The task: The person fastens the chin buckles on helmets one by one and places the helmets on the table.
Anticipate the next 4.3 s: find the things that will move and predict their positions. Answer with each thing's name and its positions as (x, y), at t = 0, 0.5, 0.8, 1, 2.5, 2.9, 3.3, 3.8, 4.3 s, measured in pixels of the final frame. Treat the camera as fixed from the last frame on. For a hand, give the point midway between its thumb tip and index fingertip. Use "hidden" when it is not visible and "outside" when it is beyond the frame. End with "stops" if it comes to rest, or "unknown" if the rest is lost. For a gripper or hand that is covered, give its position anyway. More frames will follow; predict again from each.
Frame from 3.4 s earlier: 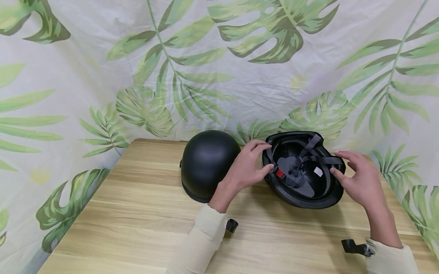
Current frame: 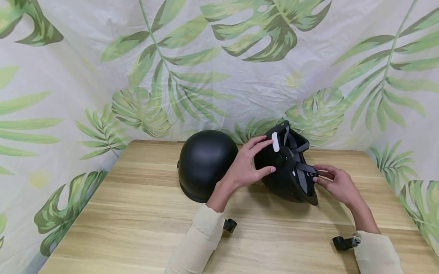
right hand: (303, 172) (300, 174) (296, 177) (296, 177) (296, 179) (300, 170) (298, 159) (295, 150) (283, 152)

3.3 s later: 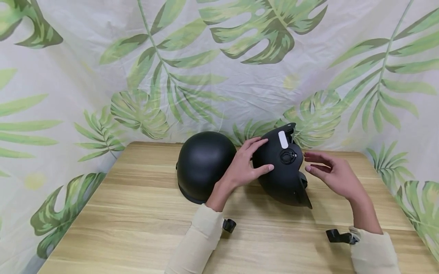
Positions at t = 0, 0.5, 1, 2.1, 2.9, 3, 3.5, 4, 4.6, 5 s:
black helmet: (280, 166) (280, 166) (281, 166) (281, 167) (293, 164) stops
right hand: (296, 160) (293, 151) (281, 153) (284, 154) (311, 144) (314, 143) (321, 147) (322, 149) (318, 154) (315, 152)

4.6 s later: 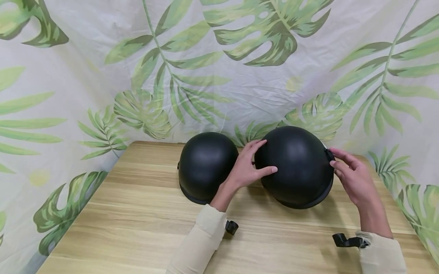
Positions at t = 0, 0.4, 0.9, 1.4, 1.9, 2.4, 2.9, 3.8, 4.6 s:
black helmet: (294, 167) (295, 168) (297, 169) (297, 170) (296, 171) (295, 173) stops
left hand: (262, 153) (262, 155) (265, 157) (264, 157) (264, 158) (265, 160) stops
right hand: (320, 156) (317, 154) (315, 155) (315, 155) (313, 156) (312, 157) (308, 160) stops

